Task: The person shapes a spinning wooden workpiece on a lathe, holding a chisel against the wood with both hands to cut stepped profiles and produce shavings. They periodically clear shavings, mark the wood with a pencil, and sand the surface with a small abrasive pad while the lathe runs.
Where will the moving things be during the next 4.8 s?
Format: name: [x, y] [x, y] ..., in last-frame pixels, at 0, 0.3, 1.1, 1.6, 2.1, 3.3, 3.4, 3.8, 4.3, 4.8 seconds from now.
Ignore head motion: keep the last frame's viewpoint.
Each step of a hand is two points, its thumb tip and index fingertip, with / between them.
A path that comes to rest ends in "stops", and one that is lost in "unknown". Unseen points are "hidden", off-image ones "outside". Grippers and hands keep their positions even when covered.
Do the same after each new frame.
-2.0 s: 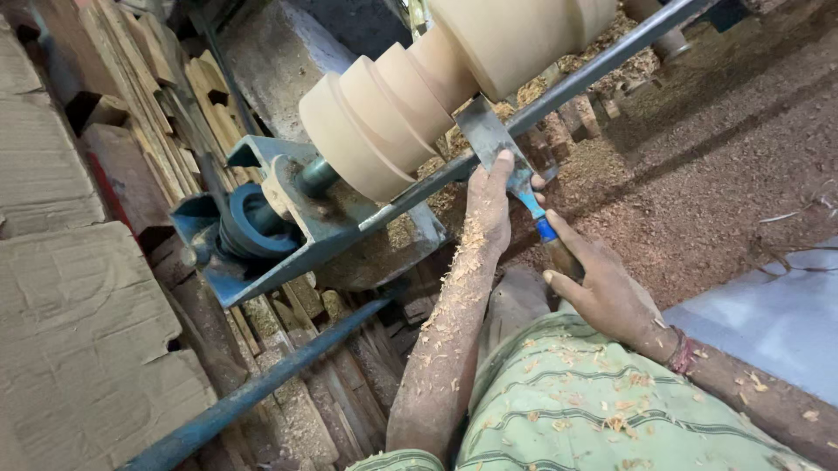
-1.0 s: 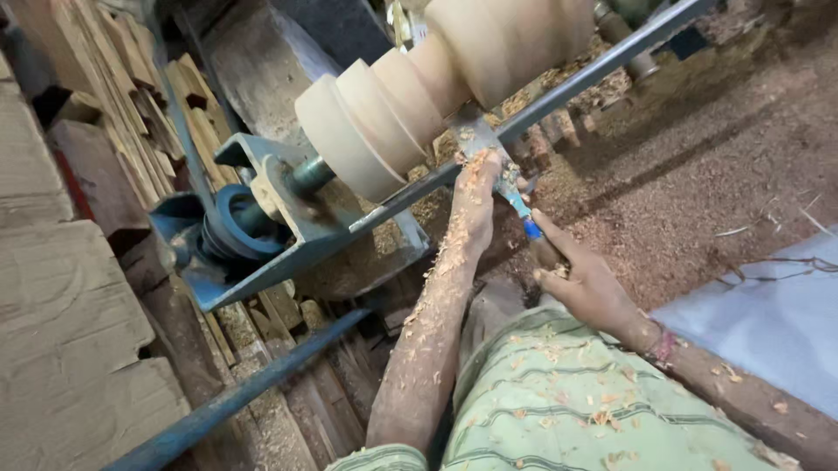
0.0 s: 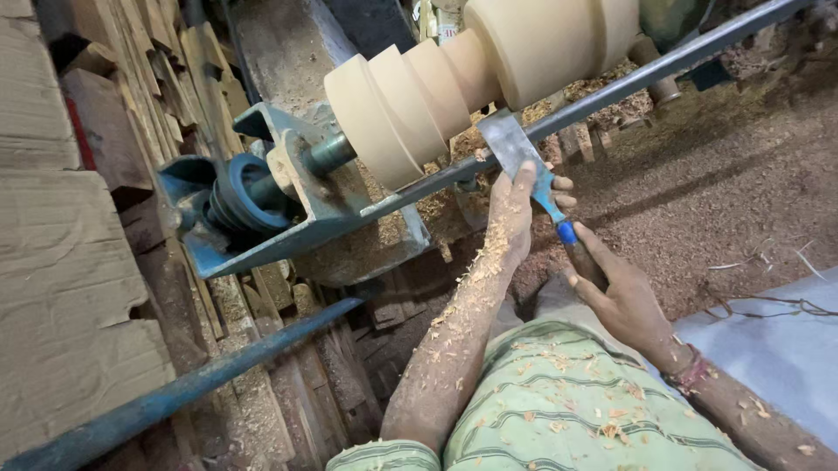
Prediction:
wide flat chisel with blue collar and wooden handle: [551, 208] [549, 205] [553, 229] [548, 213] [540, 217] [543, 222] [545, 224] [535, 229] [523, 228] [543, 223]
left hand: [527, 165]/[545, 168] [526, 156]/[540, 166] [517, 168]/[551, 171] [525, 159]/[531, 160] [521, 157]/[534, 177] [519, 164]/[533, 176] [521, 165]/[535, 169] [517, 169]/[530, 180] [506, 169]/[520, 179] [524, 166]/[536, 172]
right hand: [574, 282]/[583, 224] [569, 276]/[581, 221] [569, 296]/[578, 247] [565, 288]/[573, 226] [555, 294]/[565, 233] [562, 302]/[567, 241] [564, 297]/[568, 238] [548, 304]/[555, 244] [536, 300]/[545, 241] [552, 295]/[563, 233]

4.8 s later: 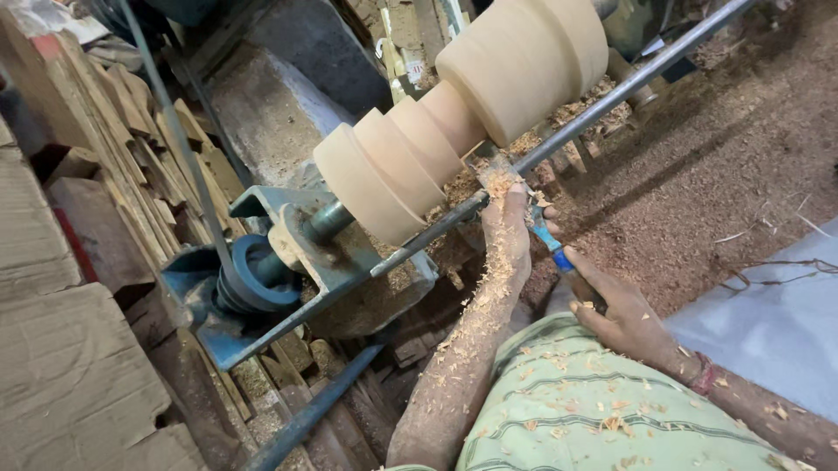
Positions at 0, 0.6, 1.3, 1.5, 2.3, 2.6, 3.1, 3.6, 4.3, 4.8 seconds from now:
wide flat chisel with blue collar and wooden handle: [549, 239] [545, 242] [540, 247] [538, 246] [537, 245] [539, 241] [542, 235] [630, 271] [528, 148] [528, 148]
left hand: [517, 187]/[530, 190] [513, 190]/[526, 196] [500, 196]/[512, 199] [496, 192]/[511, 197] [498, 193]/[513, 198] [503, 183]/[515, 185] [512, 171]/[520, 173] [507, 296]/[512, 303] [474, 335]/[480, 337] [484, 326]/[490, 328]
right hand: [573, 309]/[571, 246] [568, 314]/[566, 253] [556, 321]/[553, 260] [554, 321]/[548, 256] [556, 317]/[549, 254] [562, 308]/[558, 246] [566, 296]/[563, 232] [640, 328]/[636, 277] [591, 181]/[594, 162] [605, 67]/[632, 61]

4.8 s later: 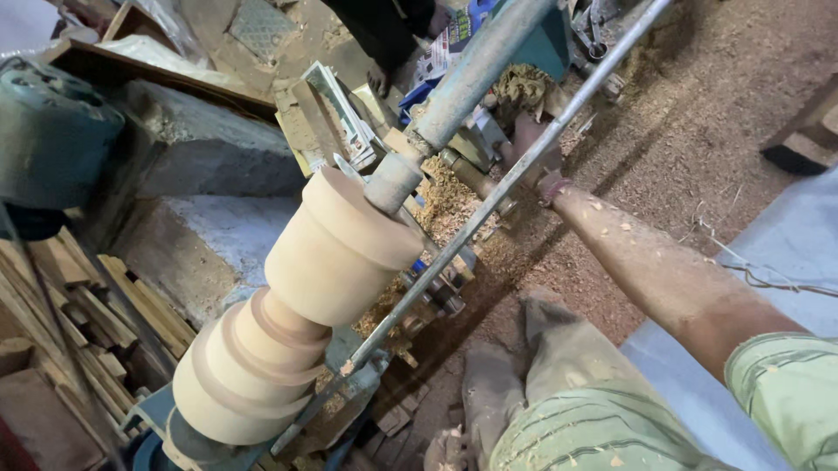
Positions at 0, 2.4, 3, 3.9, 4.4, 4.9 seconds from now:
small white rectangular strip: [487, 128] [408, 341] [399, 265] [421, 211] [420, 207] [406, 228]
red pencil: hidden hidden [620, 234] [313, 291] [293, 275] [314, 305]
left hand: [449, 396]/[457, 394] [414, 367]/[383, 357] [381, 315]/[400, 309] [384, 281]/[406, 283] [379, 282]/[400, 280] [380, 287]/[396, 288]

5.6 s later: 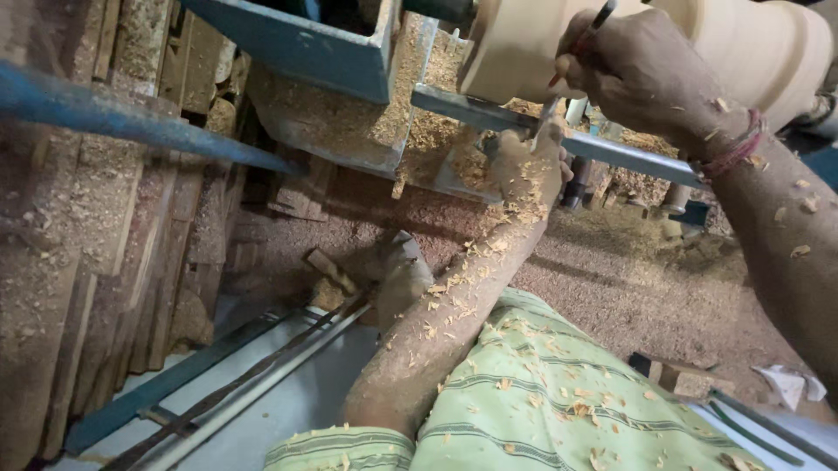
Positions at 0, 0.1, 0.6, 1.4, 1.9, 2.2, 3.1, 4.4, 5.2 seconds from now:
small white rectangular strip: [545, 119] [542, 129] [542, 128] [543, 126] [518, 135] [506, 124] [534, 133] [537, 161] [552, 112]
red pencil: [581, 42] [567, 60] [553, 77] [732, 84] [739, 220] [725, 235] [644, 74] [763, 208] [715, 281]
left hand: [558, 117]/[541, 138] [561, 114]/[543, 137] [571, 114]/[545, 141] [556, 131]/[535, 139] [532, 148]/[503, 148] [521, 133]/[502, 143] [548, 129]/[535, 147] [548, 176]/[521, 163] [558, 119]/[547, 140]
right hand: [565, 64]/[566, 63] [559, 74]/[560, 71] [543, 91]/[565, 95] [709, 97]/[703, 105] [748, 226]/[738, 231] [721, 239]/[715, 238] [625, 89]/[620, 96] [775, 258]/[754, 252] [733, 291]/[718, 286]

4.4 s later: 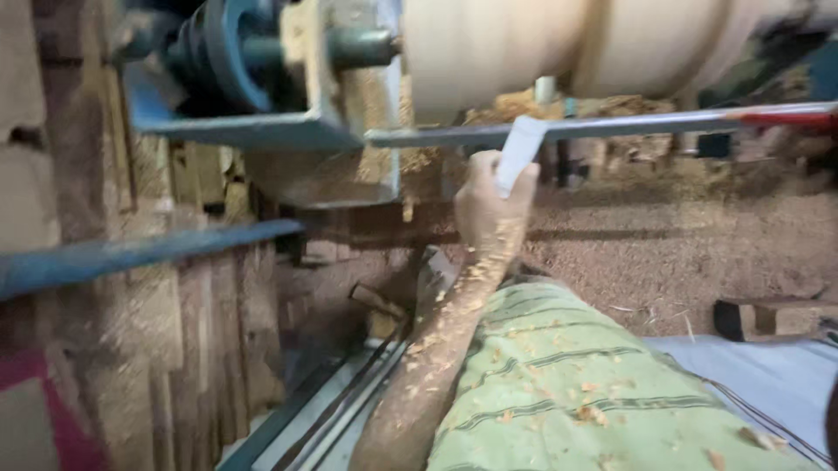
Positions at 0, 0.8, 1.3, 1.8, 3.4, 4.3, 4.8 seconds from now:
small white rectangular strip: [519, 153] [522, 99] [546, 101] [553, 103] [535, 125] [547, 160] [599, 247]
red pencil: [790, 118] [757, 213] [676, 93] [556, 41] [765, 171] [699, 250] [606, 269]
left hand: [533, 165]/[504, 159] [529, 104]/[527, 127] [557, 100]/[548, 123] [570, 95]/[556, 120] [552, 138]/[520, 141] [557, 182]/[521, 157] [591, 265]/[587, 229]
right hand: [823, 167]/[796, 167] [780, 219]/[764, 217] [667, 96]/[663, 93] [560, 58]/[568, 52] [796, 157]/[773, 158] [671, 264]/[663, 250] [586, 261]/[576, 259]

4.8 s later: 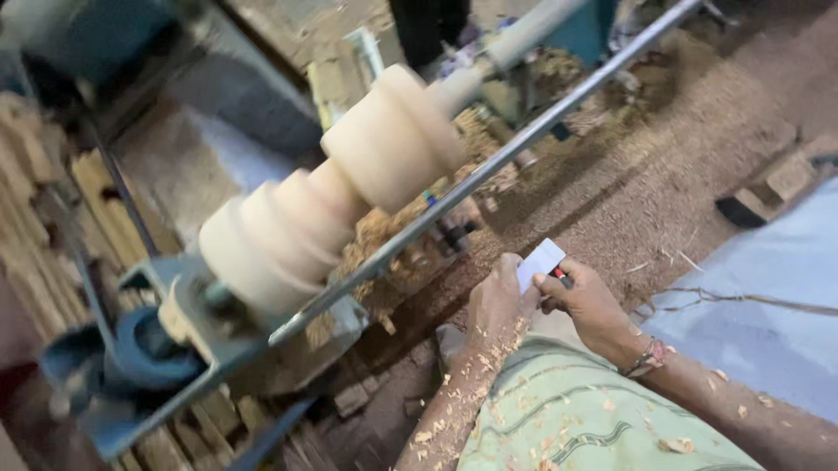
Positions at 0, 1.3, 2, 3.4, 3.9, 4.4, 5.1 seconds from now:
wide flat chisel with blue collar and wooden handle: [431, 200] [431, 200] [431, 200] [497, 340] [443, 300] [432, 297] [429, 293]
left hand: [539, 287]/[516, 259] [453, 388]/[437, 385] [446, 246]/[458, 257] [455, 281]/[471, 274] [404, 227]/[428, 234] [393, 222]/[424, 236] [396, 221]/[419, 226]
right hand: [540, 280]/[534, 281] [548, 115]/[550, 109] [545, 182]/[538, 170] [542, 381]/[530, 318] [474, 361]/[467, 296] [466, 362]/[453, 293] [463, 358]/[453, 288]

